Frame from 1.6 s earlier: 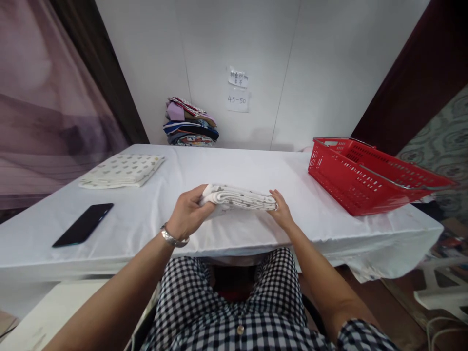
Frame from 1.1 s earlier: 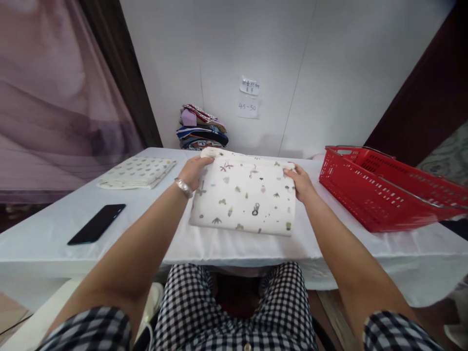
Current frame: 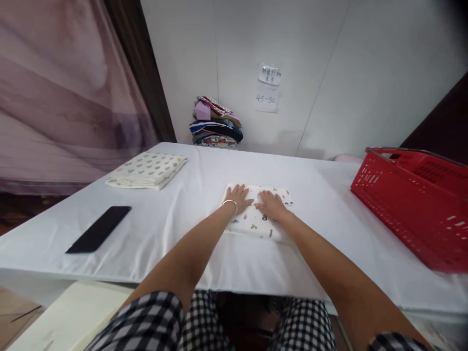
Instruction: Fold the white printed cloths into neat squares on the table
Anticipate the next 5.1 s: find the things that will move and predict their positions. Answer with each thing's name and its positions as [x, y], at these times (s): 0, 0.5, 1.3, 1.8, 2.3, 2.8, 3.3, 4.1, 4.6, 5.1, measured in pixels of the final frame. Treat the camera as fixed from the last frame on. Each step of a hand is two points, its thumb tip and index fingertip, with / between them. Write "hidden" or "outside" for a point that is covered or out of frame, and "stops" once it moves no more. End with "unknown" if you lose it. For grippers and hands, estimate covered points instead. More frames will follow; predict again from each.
left hand: [253, 200]/[249, 190] [249, 194]/[242, 184] [249, 194]/[243, 182] unknown

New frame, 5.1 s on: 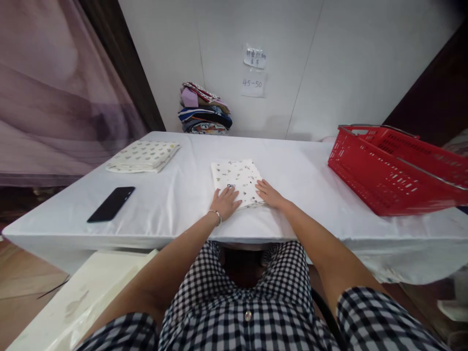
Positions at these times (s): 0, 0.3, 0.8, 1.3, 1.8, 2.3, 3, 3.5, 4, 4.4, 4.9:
left hand: [240, 202]/[240, 193] [238, 209]/[239, 199] [228, 205]/[230, 204] [223, 206]/[228, 205] [228, 208]/[230, 206] [229, 207]/[230, 207] [233, 210]/[238, 205] [250, 213]/[252, 201] [244, 198]/[243, 190] stops
right hand: [258, 192]/[254, 186] [266, 192]/[260, 188] [264, 201]/[260, 196] [269, 199]/[264, 198] [266, 202]/[261, 199] [268, 199]/[263, 200] [266, 203]/[261, 201] [253, 198]/[248, 191] [253, 191]/[250, 190] [254, 168]/[254, 169] [250, 166]/[252, 166]

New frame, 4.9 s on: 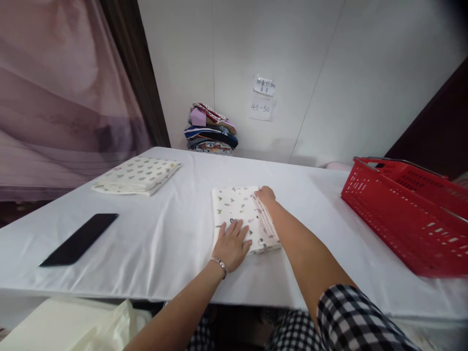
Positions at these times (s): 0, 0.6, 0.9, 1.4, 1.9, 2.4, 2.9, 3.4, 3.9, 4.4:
right hand: [257, 194]/[259, 194] [260, 187]/[260, 190] [261, 189]/[261, 191] [260, 190]/[260, 192] [260, 190]/[260, 191] [243, 197]/[249, 189] [251, 200]/[258, 192] [257, 227]/[261, 211] [260, 225]/[263, 211] [257, 238]/[260, 224]

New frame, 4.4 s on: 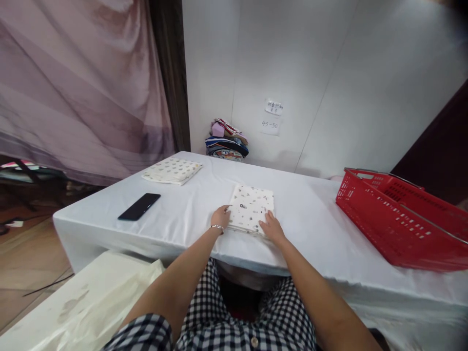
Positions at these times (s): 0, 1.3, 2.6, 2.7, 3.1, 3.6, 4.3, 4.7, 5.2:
left hand: [228, 212]/[229, 207] [225, 226]/[226, 217] [225, 225]/[226, 216] [225, 224]/[226, 217] [224, 223]/[227, 217] [224, 224]/[229, 215] [221, 224]/[230, 218] [236, 226]/[236, 215] [264, 221]/[263, 216]
right hand: [260, 222]/[263, 214] [259, 238]/[259, 226] [270, 239]/[260, 227] stops

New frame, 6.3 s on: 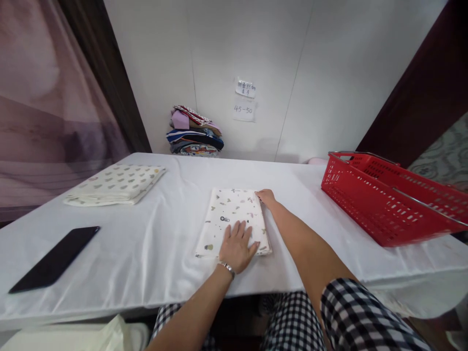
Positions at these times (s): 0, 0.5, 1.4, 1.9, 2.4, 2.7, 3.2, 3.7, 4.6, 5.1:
left hand: [258, 243]/[252, 228] [257, 243]/[252, 228] [257, 242]/[252, 228] [257, 242]/[252, 228] [257, 242]/[251, 228] [257, 242]/[252, 228] [257, 242]/[252, 228] [258, 240]/[252, 226] [257, 240]/[253, 228] [219, 236]/[214, 225]
right hand: [255, 193]/[256, 197] [257, 195]/[257, 197] [257, 193]/[257, 192] [257, 194]/[257, 191] [255, 192]/[255, 189] [253, 191]/[253, 188] [225, 201]/[227, 192] [217, 203]/[219, 193] [260, 234]/[260, 219] [274, 232]/[271, 217]

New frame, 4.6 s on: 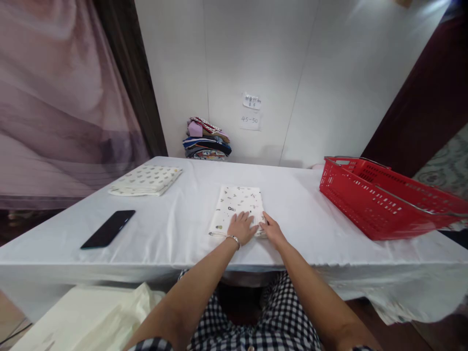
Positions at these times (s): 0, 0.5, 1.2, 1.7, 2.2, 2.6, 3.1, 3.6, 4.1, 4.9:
left hand: [257, 226]/[255, 218] [227, 221]/[222, 213] [242, 225]/[240, 217] [237, 208]/[233, 202] [237, 207]/[233, 201] [246, 212]/[240, 204] [247, 216]/[243, 206] unknown
right hand: [261, 222]/[261, 211] [272, 221]/[270, 209] [256, 233]/[255, 222] [256, 233]/[255, 223] [252, 209]/[254, 200] [254, 211]/[257, 204] [256, 191]/[257, 191] [255, 188]/[256, 189] [257, 186]/[257, 189] [243, 191]/[244, 186]

